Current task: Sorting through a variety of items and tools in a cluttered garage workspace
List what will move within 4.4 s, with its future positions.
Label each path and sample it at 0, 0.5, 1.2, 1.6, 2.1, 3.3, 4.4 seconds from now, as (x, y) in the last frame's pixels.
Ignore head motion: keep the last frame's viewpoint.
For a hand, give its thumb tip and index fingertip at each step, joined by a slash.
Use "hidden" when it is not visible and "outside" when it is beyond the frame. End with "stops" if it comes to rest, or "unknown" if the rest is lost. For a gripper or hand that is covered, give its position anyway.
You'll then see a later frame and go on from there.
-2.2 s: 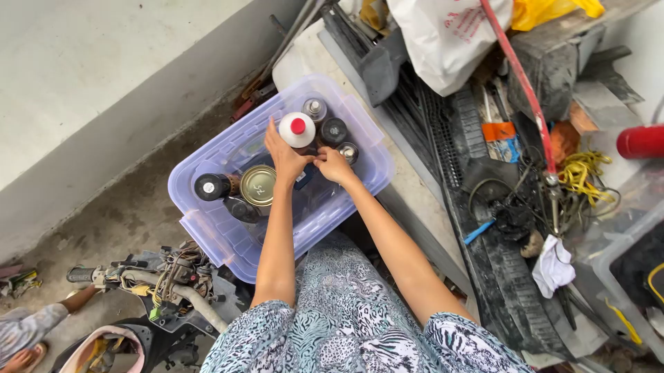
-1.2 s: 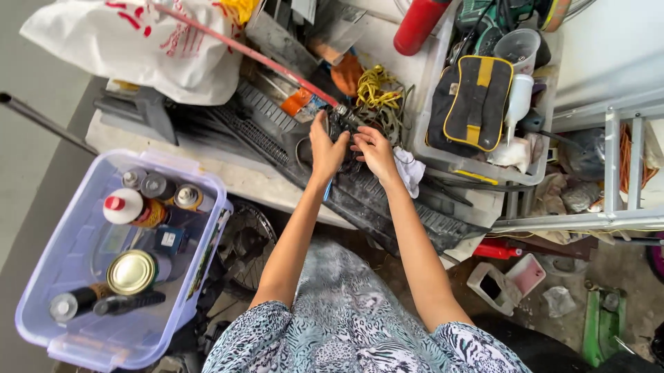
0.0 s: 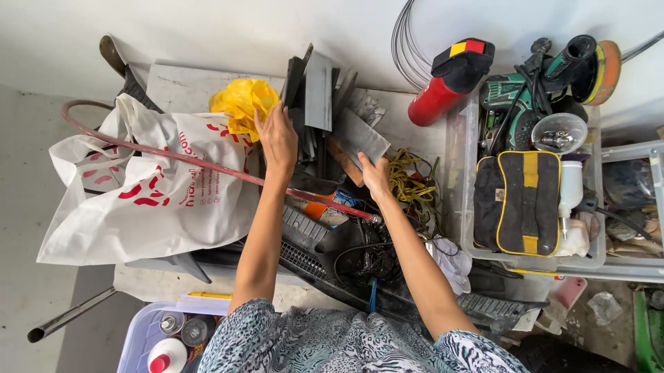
silver metal plate: (319, 91) (319, 91) (323, 71) (323, 120) (303, 93) (315, 52) (315, 52)
wide scraper with wooden grip: (356, 145) (365, 139) (376, 131) (373, 132) (371, 134) (369, 134) (314, 133)
left hand: (286, 110)/(280, 103) (276, 136)/(271, 130) (345, 103)/(302, 73) (337, 145)/(286, 117) (334, 128)/(277, 106) (271, 118)/(262, 98) (267, 124)/(254, 105)
right hand: (361, 153)/(361, 159) (368, 149)/(371, 153) (376, 152)/(380, 148) (373, 154)/(378, 149) (371, 156)/(377, 151) (373, 155)/(379, 151) (308, 127)/(300, 103)

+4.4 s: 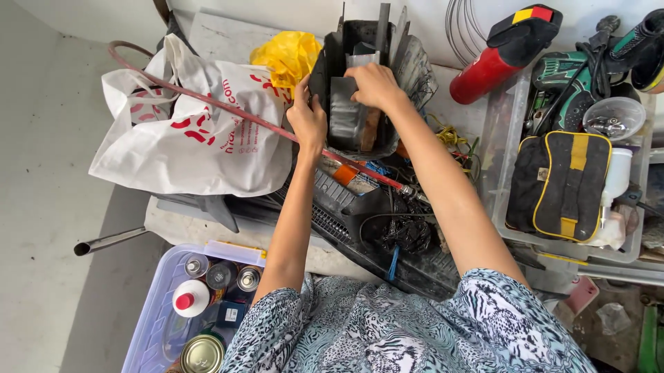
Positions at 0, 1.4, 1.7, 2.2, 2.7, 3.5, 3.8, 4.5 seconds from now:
black cut-open plastic container: (365, 88) (367, 55) (370, 67) (362, 52) stops
wide scraper with wooden grip: (355, 114) (354, 72) stops
orange foam polishing pad: hidden (409, 143) (409, 143) (396, 144) (415, 122) (595, 193) (584, 187) (574, 194)
yellow cord bundle: (452, 143) (452, 143) (452, 143) (452, 143) (452, 143) (452, 143) (452, 143) (441, 151)
left hand: (315, 96)/(305, 74) (311, 50)/(306, 25) (318, 84)/(313, 66) (322, 88)/(293, 65) (365, 123)/(348, 102) (571, 191)/(568, 165) (558, 186)/(554, 153) (382, 181)/(371, 159)
right hand: (352, 105)/(347, 79) (439, 26)/(452, 44) (426, 64)/(435, 78) (392, 130)/(406, 125) (421, 130)/(433, 127) (602, 205)/(620, 197) (586, 199)/(629, 197) (425, 161)/(408, 140)

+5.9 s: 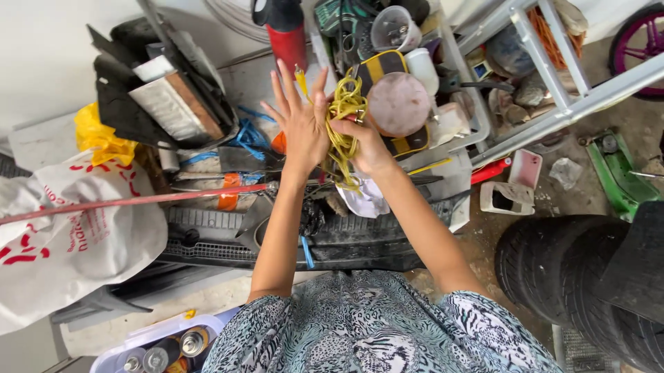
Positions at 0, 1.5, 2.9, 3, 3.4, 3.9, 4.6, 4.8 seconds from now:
yellow cord bundle: (345, 119) (426, 19) (437, 28) stops
clear plastic cup with metal parts: (395, 30) (389, 27) (339, 34) (343, 30) (389, 1) (385, 9) (403, 16) (403, 16)
white spray gun cup: (423, 70) (423, 70) (453, 34) (467, 24) (522, 13) (504, 41) (408, 45) (419, 62)
left hand: (318, 94)/(321, 68) (398, 39)/(397, 41) (347, 68)/(353, 54) (350, 69)/(358, 51) (390, 40)/(401, 23) (393, 19)/(392, 19) (364, 56)/(347, 36) (338, 97)/(322, 87)
right hand: (334, 123)/(332, 100) (425, 26)/(440, 9) (444, 48)/(456, 17) (471, 41)/(462, 6) (528, 38)/outside (510, 54)/(493, 24) (402, 45)/(425, 28) (397, 75)/(413, 61)

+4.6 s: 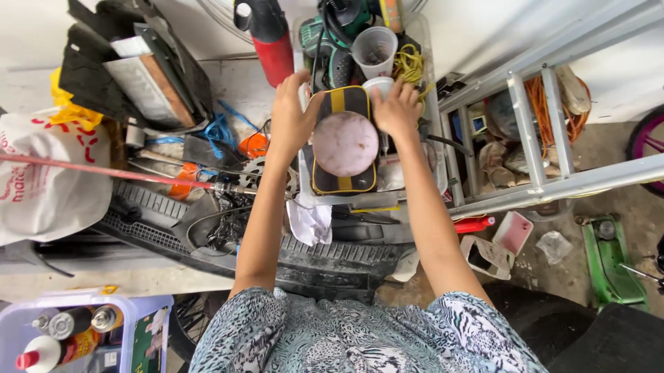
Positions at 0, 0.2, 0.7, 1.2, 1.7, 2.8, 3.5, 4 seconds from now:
orange foam polishing pad: (345, 144) (343, 144) (252, 191) (150, 317) (177, 358) (166, 368) (166, 368) hidden
white spray gun cup: (379, 91) (442, 106) stops
thin black wire: (273, 136) (273, 136) (273, 136) (273, 136) (273, 136) (273, 136) (318, 151) (298, 119)
left hand: (322, 97)/(307, 74) (289, 130)/(275, 116) (201, 208)/(217, 188) (134, 348)/(127, 339) outside (240, 226)/(236, 212) (300, 166)/(300, 161) (280, 140)/(277, 136)
right hand: (375, 89)/(402, 77) (354, 122)/(375, 110) (263, 211)/(258, 214) (150, 303)/(152, 286) (165, 346)/(149, 349) (280, 209)/(281, 202) (329, 188)/(340, 164) (307, 174)/(312, 153)

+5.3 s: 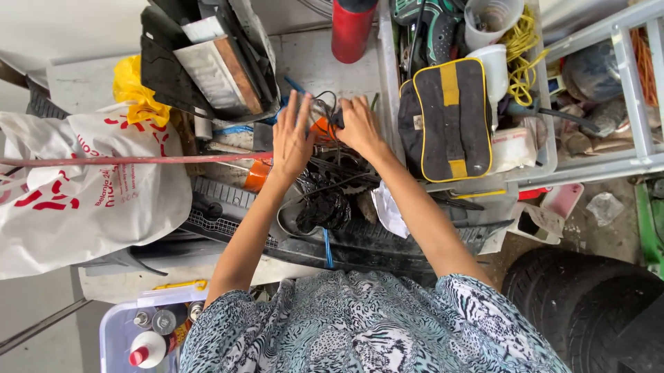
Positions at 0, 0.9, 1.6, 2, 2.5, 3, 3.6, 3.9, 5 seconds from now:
gray perforated bit holder: (338, 117) (472, 157) (531, 139) (506, 117) stops
thin black wire: (325, 107) (387, 89) (400, 108) (393, 106) (344, 100) (316, 127) (338, 76) stops
long black hacksaw: hidden hidden hidden hidden hidden hidden (339, 149) (337, 165) (348, 87)
red air hose: (135, 161) (135, 161) (135, 161) (135, 161) (135, 161) (135, 161) (139, 139) (144, 139) (173, 139)
left hand: (309, 134)/(313, 99) (408, 92)/(398, 95) (432, 111)/(421, 110) (423, 113)/(413, 114) (360, 108)/(352, 105) (310, 139)/(309, 128) (238, 134)/(222, 135) (249, 137)/(230, 137) (345, 89)/(345, 62)
right hand: (335, 132)/(340, 103) (498, 153)/(490, 133) (519, 161)/(553, 157) (523, 147)/(557, 142) (498, 151)/(512, 136) (323, 127)/(318, 107) (347, 160)/(349, 154) (344, 167)/(344, 159) (371, 119)/(371, 106)

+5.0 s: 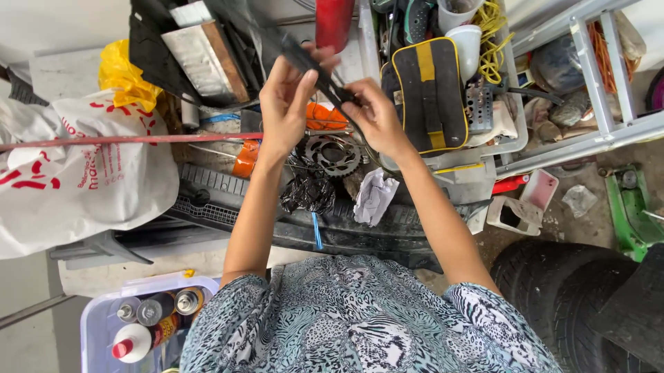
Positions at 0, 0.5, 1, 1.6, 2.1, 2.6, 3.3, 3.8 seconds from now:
long black hacksaw: (311, 70) (557, 95) (513, 62) (505, 88) stops
metal sprocket: (333, 152) (333, 152) (333, 152) (333, 152) (334, 148) (333, 135) (343, 137) (435, 66)
crumpled black plastic bag: (308, 192) (308, 192) (308, 192) (308, 192) (305, 172) (297, 171) (292, 160) (299, 160)
left hand: (314, 76)/(313, 49) (436, 118)/(430, 66) (396, 111)/(385, 72) (334, 114)/(333, 98) (306, 183)/(310, 184) (298, 183)/(301, 180) (305, 155)/(302, 146) (363, 148)/(362, 141)
right hand: (343, 106)/(344, 93) (577, 26)/(577, 30) (511, 41)/(519, 38) (492, 37)/(519, 11) (341, 166)/(339, 152) (335, 155)/(327, 125) (350, 128)/(346, 111) (456, 45)/(449, 29)

